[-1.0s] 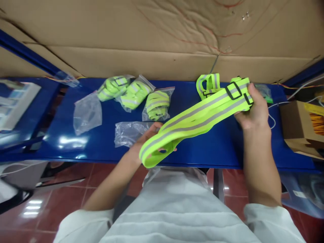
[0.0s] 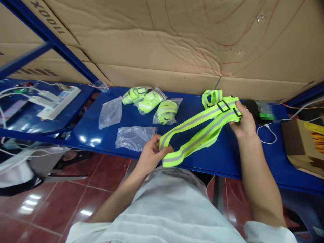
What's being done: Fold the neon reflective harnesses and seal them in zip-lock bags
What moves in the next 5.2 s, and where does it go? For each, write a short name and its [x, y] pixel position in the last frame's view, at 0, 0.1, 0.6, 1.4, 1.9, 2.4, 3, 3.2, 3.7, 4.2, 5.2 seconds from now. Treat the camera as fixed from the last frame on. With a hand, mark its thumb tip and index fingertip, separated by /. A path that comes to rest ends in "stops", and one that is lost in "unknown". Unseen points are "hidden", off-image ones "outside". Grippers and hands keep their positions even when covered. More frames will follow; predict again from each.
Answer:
neon reflective harness: [201, 130] [200, 128] [201, 131] [203, 136] [186, 139] [189, 143] [193, 140] [194, 139] [193, 141] [189, 139] [201, 129]
left hand: [172, 147]/[166, 144] [170, 145]/[163, 137] [167, 152]/[167, 142] [215, 143]/[212, 134] [203, 131]/[200, 139] [202, 145]/[202, 144] [203, 145]/[209, 144] [204, 146]/[206, 144] [199, 145]/[205, 142] [199, 141]/[201, 140] [202, 134]/[203, 135]
right hand: [236, 101]/[233, 101] [237, 101]/[234, 101] [236, 102]/[233, 103] [221, 112]/[219, 97] [199, 117]/[196, 111] [196, 125]/[198, 116] [201, 118]/[204, 113] [202, 120]/[207, 110] [204, 116]/[200, 122] [200, 124]/[199, 112] [209, 117]/[205, 116]

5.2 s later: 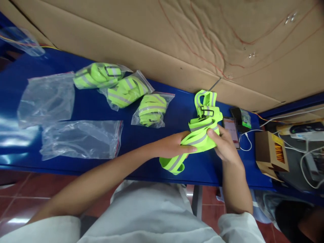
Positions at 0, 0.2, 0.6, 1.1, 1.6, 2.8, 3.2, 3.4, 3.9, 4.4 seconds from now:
neon reflective harness: [196, 140] [199, 139] [195, 139] [192, 133] [195, 132] [187, 133] [186, 134] [186, 137] [179, 147] [195, 134]
left hand: [200, 150]/[198, 147] [195, 152]/[188, 155] [195, 150]/[189, 153] [194, 146]/[185, 147] [198, 150]/[191, 149] [199, 149]/[187, 121] [192, 130]/[192, 125] [195, 135]/[196, 132] [178, 130]/[186, 144] [127, 168]/[122, 131]
right hand: [209, 129]/[201, 123] [213, 123]/[198, 126] [205, 125]/[205, 120] [185, 149]/[192, 121] [193, 134]/[198, 120] [198, 130]/[190, 127] [178, 146]/[190, 125] [183, 147]/[190, 132] [181, 153]/[171, 146] [193, 135]/[199, 122]

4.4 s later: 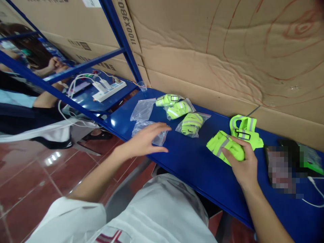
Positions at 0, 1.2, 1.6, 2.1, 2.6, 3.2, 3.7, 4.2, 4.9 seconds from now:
neon reflective harness: [225, 148] [204, 158] [208, 161] [208, 149] [199, 156] [200, 156] [196, 161] [199, 152] [204, 154]
clear zip-lock bag: [149, 133] [177, 147] [183, 152] [187, 145] [193, 157] [199, 154] [196, 161] [199, 152] [205, 153]
left hand: [170, 153]/[172, 131] [195, 175]/[201, 141] [208, 180]/[214, 145] [215, 157]/[217, 132] [215, 155]/[214, 127] [217, 141]/[217, 135] [210, 141]/[212, 146] [205, 129]/[210, 134] [206, 131]/[205, 135]
right hand: [222, 148]/[230, 139] [203, 161]/[205, 148] [209, 153]/[207, 152] [216, 153]/[209, 142] [213, 150]/[208, 146] [219, 152]/[215, 144] [213, 154]/[210, 149] [223, 146]/[222, 147] [224, 147]/[220, 143]

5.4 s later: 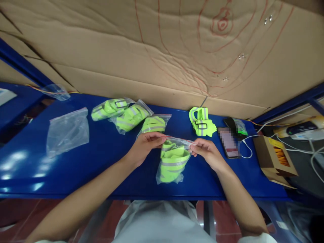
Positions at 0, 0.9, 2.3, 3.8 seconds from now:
neon reflective harness: [173, 163] [171, 161] [176, 174] [174, 180]
clear zip-lock bag: [173, 161] [171, 160] [175, 173] [174, 178]
left hand: [169, 139]/[167, 138] [168, 137]/[165, 138] [176, 147]/[175, 146] [177, 151]/[179, 156]
right hand: [191, 146]/[192, 150] [188, 143]/[190, 148] [182, 151]/[184, 153] [180, 154]/[185, 159]

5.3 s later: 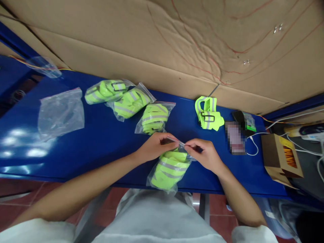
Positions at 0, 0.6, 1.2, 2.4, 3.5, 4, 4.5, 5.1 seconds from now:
neon reflective harness: [170, 170] [170, 172] [172, 177] [179, 114] stops
clear zip-lock bag: [170, 169] [170, 171] [171, 175] [179, 112] stops
neon reflective harness: [209, 114] [209, 114] [209, 114] [209, 114] [203, 139] [195, 155] [190, 164] [172, 155]
left hand: [180, 145]/[179, 145] [180, 146]/[180, 147] [181, 149]/[181, 150] [169, 106]/[163, 84] [181, 156]/[183, 156] [177, 158]/[189, 143] [175, 168]/[191, 160] [117, 149]/[115, 138]
right hand: [185, 148]/[185, 149] [185, 149]/[187, 152] [183, 151]/[184, 153] [206, 130]/[199, 131] [201, 143]/[204, 134] [186, 169]/[187, 152] [181, 196]/[172, 193] [187, 173]/[182, 163]

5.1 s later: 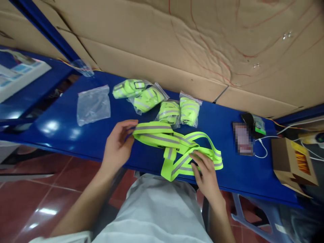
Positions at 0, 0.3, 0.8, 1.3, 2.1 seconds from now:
neon reflective harness: [181, 147] [182, 148] [173, 150] [171, 147] [204, 175]
left hand: [137, 135]/[136, 125] [171, 160]/[180, 149] [103, 137]/[102, 125] [120, 140]/[109, 132] [174, 163]/[185, 156]
right hand: [194, 165]/[190, 155] [194, 165]/[189, 155] [192, 166]/[189, 157] [191, 167]/[189, 159] [186, 158]/[179, 142]

